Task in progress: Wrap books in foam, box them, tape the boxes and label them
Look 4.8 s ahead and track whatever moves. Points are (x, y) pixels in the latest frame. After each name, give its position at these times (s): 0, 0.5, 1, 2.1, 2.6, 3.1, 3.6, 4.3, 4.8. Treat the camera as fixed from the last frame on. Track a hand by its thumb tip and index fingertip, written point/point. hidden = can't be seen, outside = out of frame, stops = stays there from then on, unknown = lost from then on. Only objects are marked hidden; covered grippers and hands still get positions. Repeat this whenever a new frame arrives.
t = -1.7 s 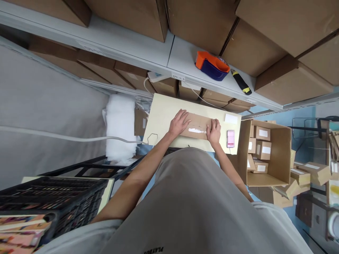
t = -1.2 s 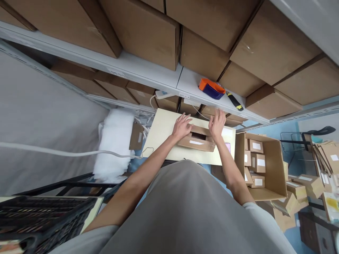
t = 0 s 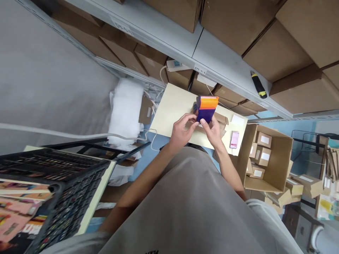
brown cardboard box with white label: (218, 121) (218, 121) (218, 121) (218, 121) (218, 121) (218, 121) (218, 121) (199, 109) (216, 118)
orange and blue tape dispenser: (206, 109) (207, 118) (218, 123) (213, 126) (212, 131) (212, 117) (207, 117) (209, 120) (224, 125)
left hand: (199, 122)/(198, 119) (200, 121)/(198, 108) (207, 125)/(208, 123) (206, 122)/(203, 124) (191, 115)/(189, 119) (184, 108)/(183, 115) (183, 108)/(181, 114) (193, 111)/(195, 106) (200, 112)/(201, 110)
right hand: (201, 118)/(199, 113) (203, 127)/(203, 122) (217, 130)/(214, 127) (210, 136)/(214, 133) (214, 139)/(218, 138) (212, 122)/(221, 128) (207, 122)/(215, 127) (205, 124)/(215, 129) (221, 130)/(228, 136)

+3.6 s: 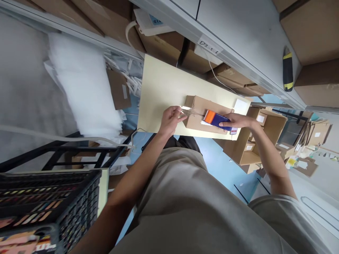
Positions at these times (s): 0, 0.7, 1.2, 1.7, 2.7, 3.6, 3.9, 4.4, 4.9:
brown cardboard box with white label: (207, 114) (208, 116) (215, 119) (215, 118) (218, 119) (218, 118) (218, 118) (218, 118) (238, 132)
orange and blue tape dispenser: (217, 120) (218, 122) (237, 129) hidden (253, 132) (245, 127) (242, 126) (239, 126) (269, 91)
left hand: (183, 105)/(180, 110) (197, 109)/(197, 98) (205, 108)/(203, 101) (206, 107)/(203, 99) (225, 119)/(221, 107) (224, 118)/(219, 107) (224, 118)/(219, 107) (223, 118)/(220, 108) (260, 108)/(263, 94)
right hand: (218, 127)/(224, 128) (215, 128)/(223, 128) (234, 136)/(237, 136) unknown

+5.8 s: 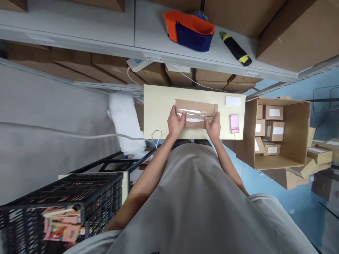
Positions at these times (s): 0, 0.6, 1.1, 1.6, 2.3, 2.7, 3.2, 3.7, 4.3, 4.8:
brown cardboard box with white label: (195, 114) (196, 114) (195, 111) (180, 107) (175, 107) stops
orange and blue tape dispenser: (189, 31) (189, 31) (189, 31) (189, 31) (191, 30) (187, 74) (203, 123) (206, 128) (212, 131) (212, 135)
left hand: (185, 112)/(175, 105) (177, 109)/(176, 107) (174, 108)/(175, 105) (159, 124)/(160, 120) (156, 88)/(160, 89) (175, 114)/(177, 114) (203, 133)/(202, 132) (199, 133)/(195, 126) (205, 141)/(202, 139) (201, 138)/(202, 138)
right hand: (206, 116)/(217, 110) (219, 114)/(217, 111) (218, 113)/(217, 112) (201, 125)/(199, 126) (196, 39)/(202, 27) (188, 86)/(192, 79) (202, 132)/(200, 127) (207, 136)/(207, 130) (213, 138)/(211, 132) (215, 141)/(216, 135)

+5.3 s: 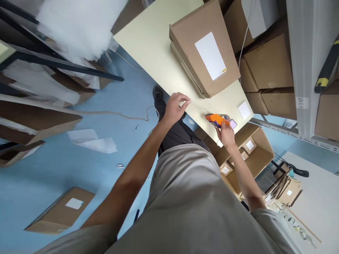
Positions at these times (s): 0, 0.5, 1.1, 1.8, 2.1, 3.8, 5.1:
brown cardboard box with white label: (206, 51) (206, 51) (211, 47) (216, 63) (214, 63) (201, 68) (215, 70)
orange and blue tape dispenser: (218, 121) (215, 113) (209, 114) (189, 111) (204, 126) hidden (187, 106)
left hand: (191, 100)/(188, 102) (194, 84)/(193, 87) (205, 80)/(199, 71) (205, 85)/(195, 72) (206, 84)/(193, 70) (200, 79)/(193, 62) (214, 96)/(212, 79)
right hand: (215, 127)/(219, 125) (211, 117)/(214, 117) (206, 117)/(208, 119) (191, 119)/(192, 118) (206, 132)/(208, 129) unknown

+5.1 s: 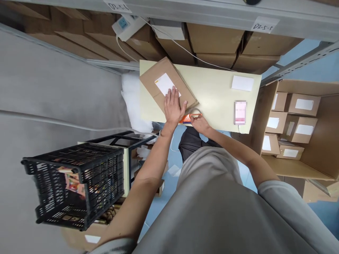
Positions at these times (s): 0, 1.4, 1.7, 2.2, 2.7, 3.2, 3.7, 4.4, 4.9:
brown cardboard box with white label: (168, 87) (175, 91) (172, 91) (172, 89) (172, 90) (153, 94) (153, 94) (173, 92) (171, 93)
orange and blue tape dispenser: (191, 118) (214, 105) (204, 111) (214, 110) (200, 111) (200, 61) outside outside outside
left hand: (189, 101)/(181, 90) (191, 109)/(186, 95) (192, 106)/(183, 94) (191, 107)/(183, 95) (191, 107)/(184, 96) (178, 79)/(179, 64) (147, 29)/(150, 4) (184, 114)/(186, 105) (184, 114)/(186, 106)
right hand: (196, 121)/(192, 118) (217, 111)/(217, 107) (209, 115)/(208, 112) (216, 117)/(217, 112) (200, 112)/(204, 113) (201, 68)/(205, 71) outside (192, 121)/(193, 118) (188, 115)/(186, 113)

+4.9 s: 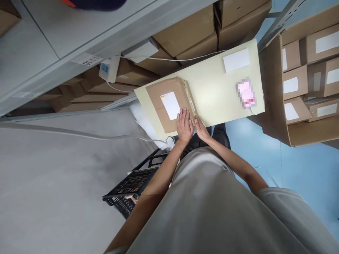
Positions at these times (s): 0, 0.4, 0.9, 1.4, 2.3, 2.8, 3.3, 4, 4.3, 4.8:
brown cardboard box with white label: (171, 105) (172, 105) (173, 106) (184, 106) (186, 106) (184, 105) (180, 108) (187, 102) (187, 103) (183, 94)
left hand: (191, 120)/(189, 110) (191, 118)/(191, 109) (177, 74)/(173, 68) (174, 107)/(165, 110) (169, 108)/(166, 108) (169, 108)/(166, 108) (166, 108)/(164, 108) (171, 108)/(167, 108) (171, 108)/(167, 105) (174, 118)/(170, 111)
right hand: (195, 118)/(193, 115) (196, 116)/(195, 114) (201, 111)/(197, 114) (206, 98)/(210, 98) (205, 97)/(214, 99) (205, 97)/(205, 97) (198, 104)/(205, 104) (205, 89)/(213, 90) (204, 92)/(213, 95) (208, 107)/(212, 106)

